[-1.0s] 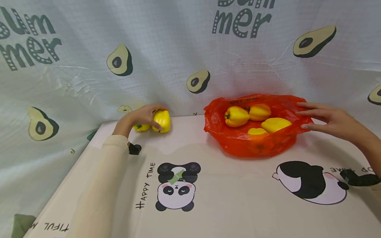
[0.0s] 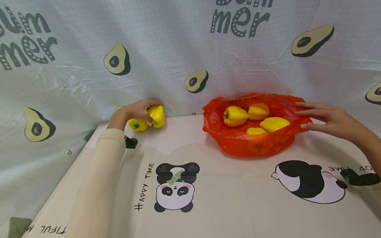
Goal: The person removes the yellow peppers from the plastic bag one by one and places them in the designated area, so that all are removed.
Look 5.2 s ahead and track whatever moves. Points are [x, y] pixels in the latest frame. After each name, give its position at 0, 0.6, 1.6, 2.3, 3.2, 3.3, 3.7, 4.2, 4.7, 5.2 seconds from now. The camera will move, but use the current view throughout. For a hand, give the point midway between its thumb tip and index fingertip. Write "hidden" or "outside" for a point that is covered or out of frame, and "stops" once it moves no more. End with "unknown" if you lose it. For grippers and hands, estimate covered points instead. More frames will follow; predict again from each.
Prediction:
left hand: [156, 114] [157, 117] [161, 113] [186, 121] [215, 115] [219, 114] [230, 113] [238, 111] [244, 111] [250, 112]

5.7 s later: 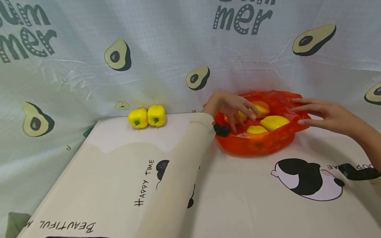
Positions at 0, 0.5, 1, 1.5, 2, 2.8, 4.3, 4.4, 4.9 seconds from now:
yellow bell pepper: [257, 132] [257, 132] [259, 139] [256, 130] [256, 128] [255, 128] [254, 129] [252, 129] [252, 126]
left hand: [254, 118] [259, 130] [259, 133] [260, 124] [260, 120] [257, 130] [252, 131] stops

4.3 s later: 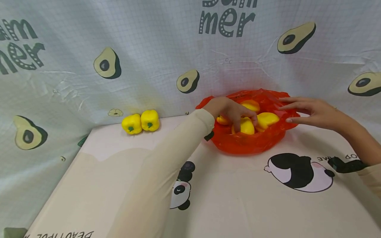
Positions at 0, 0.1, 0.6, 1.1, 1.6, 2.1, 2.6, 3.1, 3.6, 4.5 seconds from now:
yellow bell pepper: [244, 128] [242, 128] [241, 125] [240, 111] [239, 101] [219, 106] [225, 124] [231, 134] [221, 131] [203, 118]
left hand: [243, 130] [242, 131] [243, 129] [241, 115] [240, 105] [221, 108] [227, 123] [232, 132] [220, 126] [200, 113]
right hand: [282, 117] [282, 117] [282, 118] [283, 117] [284, 117] [286, 117] [279, 121] [275, 121] [277, 119] [278, 118]

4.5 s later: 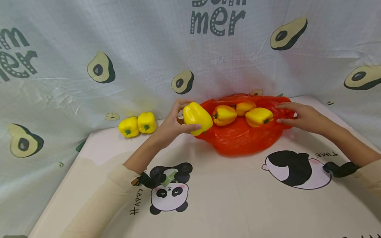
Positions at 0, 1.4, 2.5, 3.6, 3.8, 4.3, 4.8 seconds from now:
yellow bell pepper: [197, 118] [180, 119] [175, 124] [170, 117] [169, 117] [167, 118] [164, 118]
left hand: [194, 113] [179, 117] [173, 123] [168, 117] [168, 117] [167, 118] [164, 118]

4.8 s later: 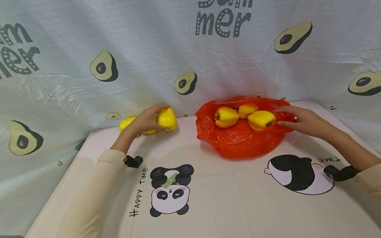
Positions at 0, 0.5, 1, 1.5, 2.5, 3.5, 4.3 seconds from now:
left hand: [166, 119] [166, 120] [165, 119] [166, 118] [164, 118] [174, 111] [217, 104]

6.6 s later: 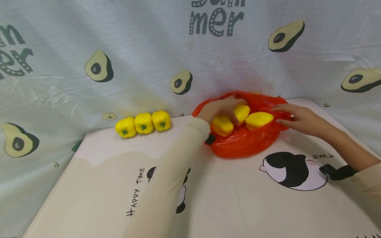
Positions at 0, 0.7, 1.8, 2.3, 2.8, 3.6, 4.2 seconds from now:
yellow bell pepper: [240, 113] [239, 106] [214, 116] [194, 123] [183, 133] [166, 138] [159, 141]
left hand: [242, 115] [245, 108] [221, 116] [199, 124] [184, 133] [167, 138] [160, 140]

